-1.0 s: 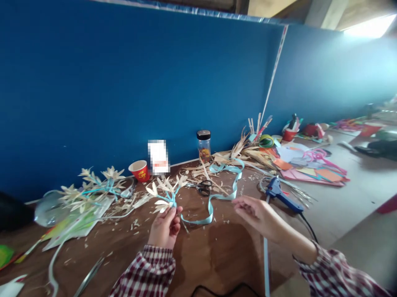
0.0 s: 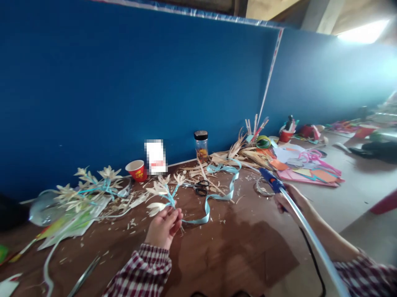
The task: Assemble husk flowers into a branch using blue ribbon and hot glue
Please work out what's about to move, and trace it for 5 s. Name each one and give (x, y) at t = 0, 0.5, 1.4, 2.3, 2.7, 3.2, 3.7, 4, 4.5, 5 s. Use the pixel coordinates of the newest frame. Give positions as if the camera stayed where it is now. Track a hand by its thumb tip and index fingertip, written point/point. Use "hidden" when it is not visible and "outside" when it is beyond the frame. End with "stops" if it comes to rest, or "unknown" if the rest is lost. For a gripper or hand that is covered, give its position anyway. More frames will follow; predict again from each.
blue hot glue gun: (275, 183) (206, 207) (196, 207) (190, 208) (191, 208) (192, 206) (194, 202) (192, 204) (188, 206) (192, 203)
left hand: (176, 211)/(175, 203) (175, 210)/(176, 206) (175, 210)/(178, 210) (178, 210)/(180, 213) (177, 210)/(180, 213) (177, 210)/(180, 212) (176, 211)/(176, 210) stops
right hand: (278, 193)/(276, 190) (215, 217)/(213, 228) (204, 212)/(207, 227) (200, 213)/(200, 215) (201, 214)/(200, 217) (202, 211)/(204, 219) (203, 206)/(205, 217) (202, 209)/(206, 220) (199, 211)/(204, 220) (203, 207)/(205, 218)

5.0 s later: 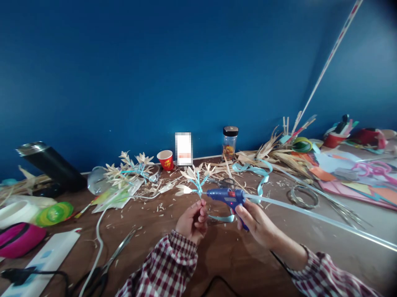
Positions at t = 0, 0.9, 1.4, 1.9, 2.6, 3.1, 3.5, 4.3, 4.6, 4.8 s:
husk flower branch with blue-wrapped stems: (196, 182) (201, 183) (201, 182) (209, 185) (220, 185) (226, 185) (224, 185) (223, 188) stops
blue hot glue gun: (231, 199) (314, 197) (317, 203) stops
left hand: (204, 204)/(202, 204) (208, 206)/(208, 204) (209, 203)/(208, 204) (216, 207)/(216, 213) (194, 207)/(193, 213) (211, 207)/(207, 208) (214, 202)/(212, 202) (215, 205)/(210, 206) stops
right hand: (236, 206)/(235, 217) (322, 209)/(317, 196) (283, 199)/(276, 192) (220, 186)/(219, 187) unknown

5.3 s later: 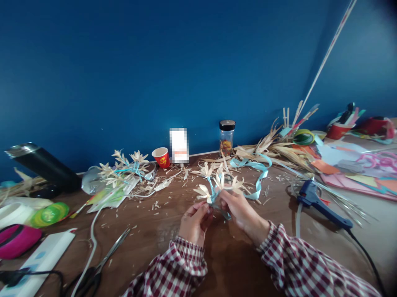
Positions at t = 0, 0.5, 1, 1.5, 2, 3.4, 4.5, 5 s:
left hand: (209, 204)/(204, 204) (210, 204)/(204, 205) (206, 201)/(202, 200) (208, 203)/(205, 201) (210, 203)/(206, 201) (211, 203)/(203, 201) (215, 210)/(208, 197) (212, 207)/(213, 214)

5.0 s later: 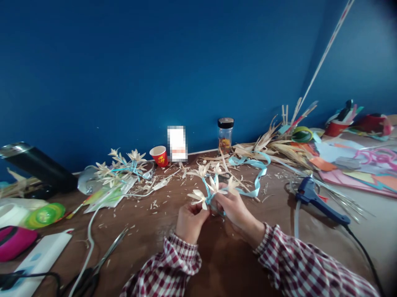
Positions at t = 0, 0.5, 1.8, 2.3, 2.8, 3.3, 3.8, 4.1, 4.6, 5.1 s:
husk flower branch with blue-wrapped stems: (210, 189) (213, 185) (206, 183) (205, 184) (206, 183) (207, 183) (206, 180) (208, 180) (204, 181) (209, 182)
left hand: (211, 206)/(211, 213) (211, 203)/(210, 206) (205, 199)/(204, 202) (206, 200)/(205, 203) (207, 199)/(206, 200) (210, 202)/(209, 200) (205, 199)/(204, 200) (205, 200)/(204, 200) (203, 200)/(202, 196) (210, 202)/(209, 199)
right hand: (213, 191)/(215, 192) (214, 188)/(218, 194) (208, 198)/(207, 206) (209, 198)/(208, 203) (209, 196)/(207, 198) (207, 196)/(208, 200) (208, 196)/(205, 199) (209, 193)/(208, 198) (206, 196)/(207, 200) (212, 186)/(218, 197)

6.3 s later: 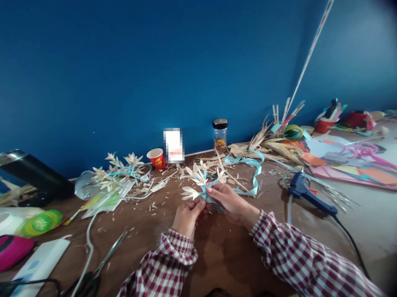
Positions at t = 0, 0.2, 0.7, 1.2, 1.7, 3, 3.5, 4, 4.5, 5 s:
husk flower branch with blue-wrapped stems: (203, 184) (203, 184) (191, 192) (194, 196) (191, 201) (192, 207) stops
blue hot glue gun: (303, 189) (303, 189) (303, 189) (303, 189) (303, 189) (306, 185) (298, 188) (261, 206) (234, 221) (221, 224)
left hand: (206, 200)/(206, 201) (207, 200)/(206, 201) (195, 210)/(194, 212) (201, 214)/(199, 217) (197, 217)/(194, 216) (199, 234)/(196, 235) (196, 232)/(198, 235) (184, 239)/(190, 238) (180, 231)/(185, 231) (194, 242)/(196, 240)
right hand: (207, 189)/(208, 195) (207, 188)/(208, 195) (198, 208)/(195, 207) (198, 203)/(207, 211) (200, 206)/(203, 208) (321, 197)/(318, 186) (316, 204)/(309, 191) (268, 222)/(260, 232) (242, 231)/(235, 251) (224, 229)/(224, 245)

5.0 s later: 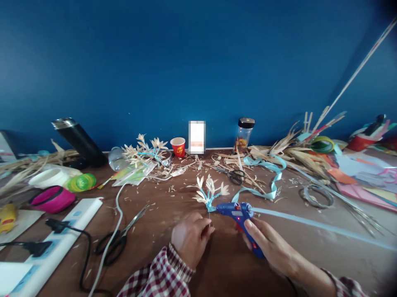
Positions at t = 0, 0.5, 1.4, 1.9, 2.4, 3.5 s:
right hand: (245, 220)/(241, 236) (240, 219)/(245, 243) (239, 219)/(246, 243) (238, 217)/(244, 241) (240, 218)/(247, 243) (241, 220)/(249, 244)

